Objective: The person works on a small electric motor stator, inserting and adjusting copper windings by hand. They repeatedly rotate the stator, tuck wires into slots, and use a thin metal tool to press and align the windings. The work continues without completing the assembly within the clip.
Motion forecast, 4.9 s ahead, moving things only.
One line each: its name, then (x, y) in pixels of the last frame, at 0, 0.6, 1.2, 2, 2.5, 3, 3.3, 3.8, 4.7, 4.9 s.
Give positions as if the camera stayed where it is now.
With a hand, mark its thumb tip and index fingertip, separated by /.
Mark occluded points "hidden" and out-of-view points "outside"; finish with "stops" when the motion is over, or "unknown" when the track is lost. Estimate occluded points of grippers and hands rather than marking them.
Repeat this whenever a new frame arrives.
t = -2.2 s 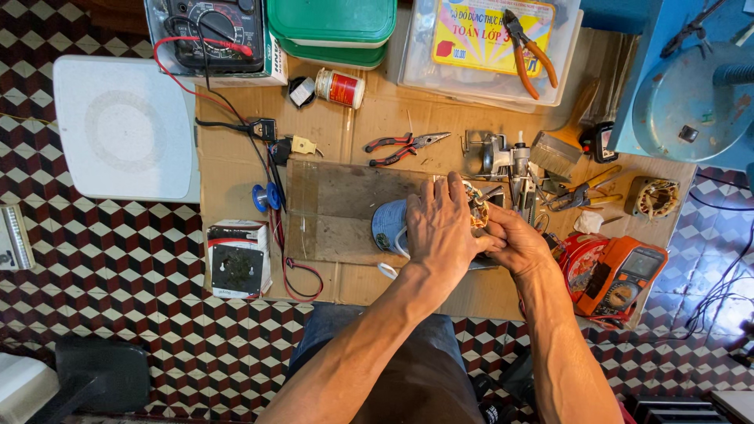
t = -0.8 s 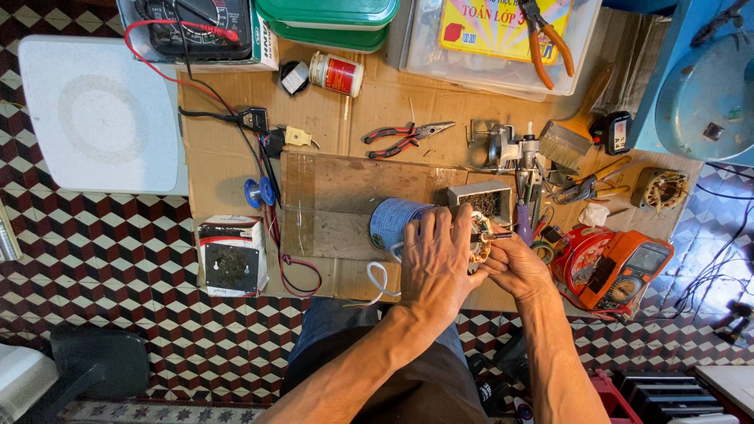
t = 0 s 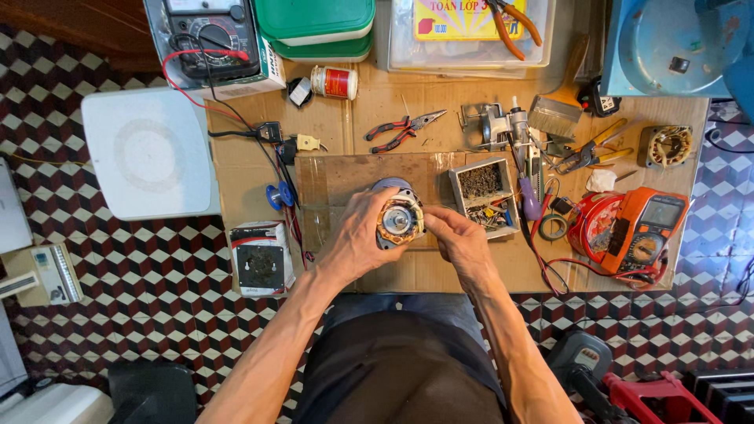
motor stator with copper windings: (399, 220) (412, 212) (409, 210) (407, 208) (406, 205) (407, 203) (409, 205) (407, 203) (406, 207) (399, 210)
left hand: (403, 246)/(396, 187) (425, 246)/(395, 170) (424, 226)/(393, 175) (423, 222)/(390, 175) (417, 216)/(386, 172) (414, 215)/(388, 170) (421, 218)/(389, 171) (420, 217)/(387, 174) (422, 216)/(386, 169) (391, 220)/(365, 186)
right hand: (428, 220)/(421, 214) (440, 216)/(441, 224) (424, 210)/(432, 221) (426, 209)/(428, 214) (430, 210)/(426, 214) (425, 214)/(427, 218) (432, 213)/(431, 226) (427, 213)/(431, 222) (437, 222)/(434, 233) (455, 244)/(452, 255)

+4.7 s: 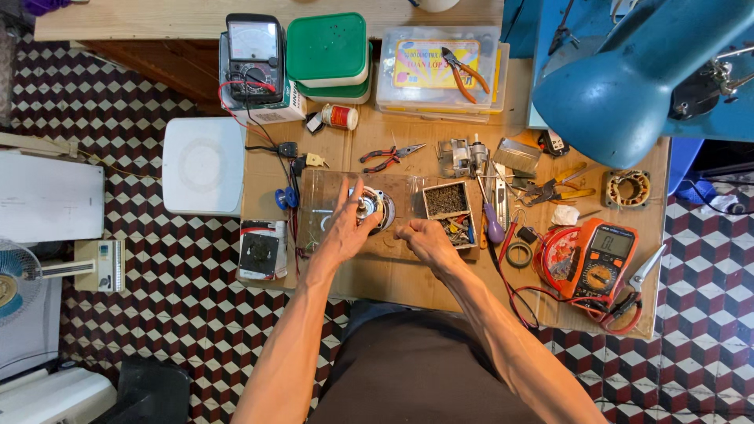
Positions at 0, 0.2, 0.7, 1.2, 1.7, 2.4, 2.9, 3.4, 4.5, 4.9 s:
thin tying wire: hidden hidden hidden hidden (372, 282) (369, 282) (366, 283) hidden (386, 257) (382, 236)
left hand: (379, 215)/(359, 178) (346, 205)/(335, 181) (421, 315)/(441, 301) (323, 305)/(332, 308) (313, 303)/(315, 303) (360, 295)/(363, 293) (356, 280)/(357, 286) (359, 279)/(360, 277) (344, 234)/(344, 234) (367, 232)/(365, 219)
right hand: (398, 229)/(396, 240) (411, 250)/(410, 261) (441, 276)/(433, 283) (448, 272)/(441, 276) (441, 254)/(437, 258) (357, 284)/(357, 282) (368, 291)/(372, 285) (361, 289)/(368, 272) (393, 269)/(396, 273) (391, 247)/(387, 250)

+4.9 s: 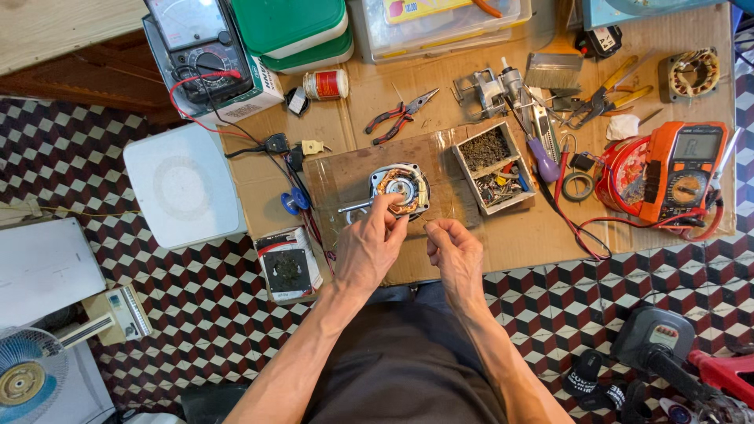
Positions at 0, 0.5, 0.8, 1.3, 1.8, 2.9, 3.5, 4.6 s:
thin tying wire: (419, 218) (417, 221) (416, 221) (410, 234) (406, 218) (408, 212) (408, 211) (428, 243)
left hand: (404, 220)/(397, 206) (409, 219)/(402, 204) (405, 219)/(398, 209) (404, 231)/(405, 233) (383, 208)/(386, 205) (399, 206)/(400, 202) (404, 200)/(401, 199) (424, 236)/(421, 232)
right hand: (432, 227)/(427, 230) (426, 225)/(423, 226) (430, 227)/(425, 230) (418, 239)/(413, 245) (424, 221)/(420, 226) (415, 218)/(413, 225) (412, 218)/(411, 224) (434, 275)/(431, 267)

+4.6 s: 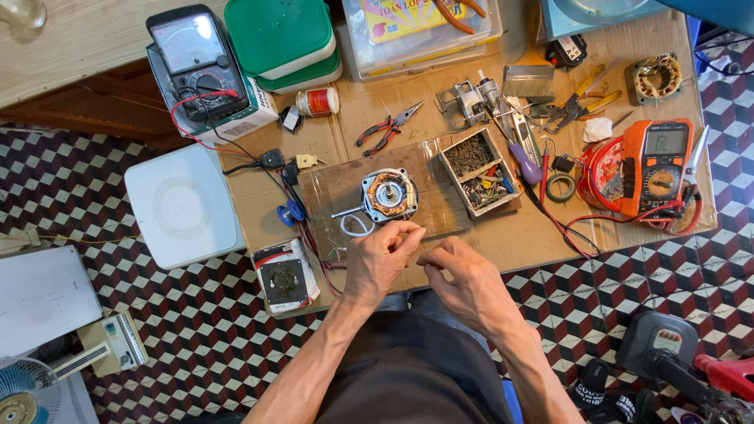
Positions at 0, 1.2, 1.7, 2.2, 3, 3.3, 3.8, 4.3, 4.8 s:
thin tying wire: (422, 240) (425, 234) (421, 238) (412, 242) (403, 240) (415, 240) hidden hidden hidden
left hand: (418, 233)/(415, 230) (411, 227)/(415, 232) (401, 218)/(415, 227) (393, 227)/(403, 234) (393, 228)/(404, 234) (400, 233)/(406, 228) (393, 228)/(369, 163) (401, 220)/(384, 165) (409, 221)/(369, 178)
right hand: (429, 271)/(426, 263) (440, 244)/(455, 206) (431, 262)/(430, 234) (426, 247)/(426, 216) (411, 253)/(419, 217) (420, 257)/(423, 231) (471, 286)/(470, 275) (488, 251)/(497, 233) (425, 218)/(417, 229)

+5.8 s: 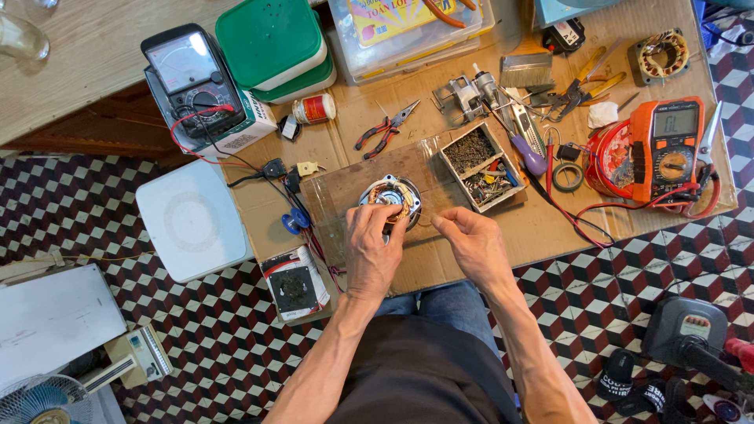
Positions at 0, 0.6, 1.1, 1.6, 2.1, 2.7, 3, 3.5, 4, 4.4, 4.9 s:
left hand: (405, 222)/(398, 208) (405, 223)/(400, 212) (404, 223)/(398, 211) (405, 224)/(399, 209) (404, 225)/(398, 198) (398, 233)/(414, 199) (400, 230)/(413, 201) stops
right hand: (438, 220)/(438, 225) (432, 202)/(426, 198) (423, 209)/(421, 215) (415, 206)/(416, 214) (420, 208)/(421, 215) (418, 212)/(423, 217) (420, 217)/(417, 219) (417, 215)/(417, 221) (418, 213)/(426, 220) stops

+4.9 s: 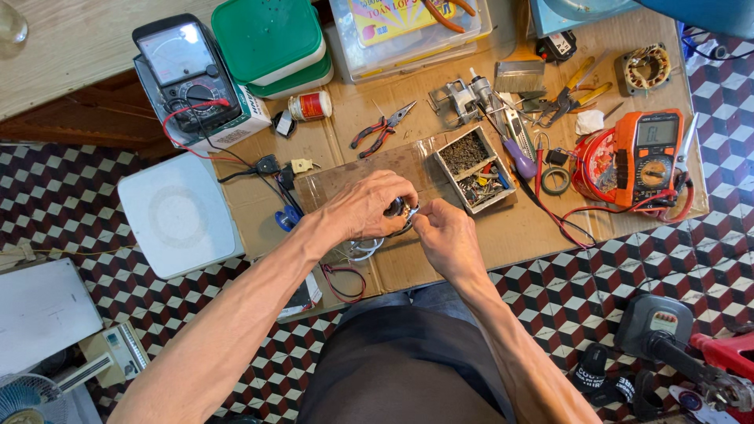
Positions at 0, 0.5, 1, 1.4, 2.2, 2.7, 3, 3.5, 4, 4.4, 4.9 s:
motor stator with copper windings: (397, 210) (398, 211) (399, 205) (393, 203) (389, 202) (388, 204) (387, 204) (387, 202) (389, 202) (382, 200) (380, 194)
left hand: (401, 221)/(408, 204) (405, 222)/(409, 202) (401, 220)/(408, 191) (405, 215)/(403, 179) (400, 212)/(397, 177) (399, 220)/(399, 178) (399, 219)/(397, 177) (397, 214)/(397, 171) (399, 216)/(398, 172) (395, 213)/(393, 170) (391, 207)/(388, 165)
right hand: (416, 216)/(420, 221) (414, 216)/(423, 226) (413, 212)/(420, 216) (417, 213)/(424, 227) (423, 208)/(423, 214) (422, 207)/(429, 197) (418, 205)/(423, 213) (410, 210)/(417, 224) (413, 212)/(416, 221) (405, 208)/(408, 219) (402, 203)/(399, 213)

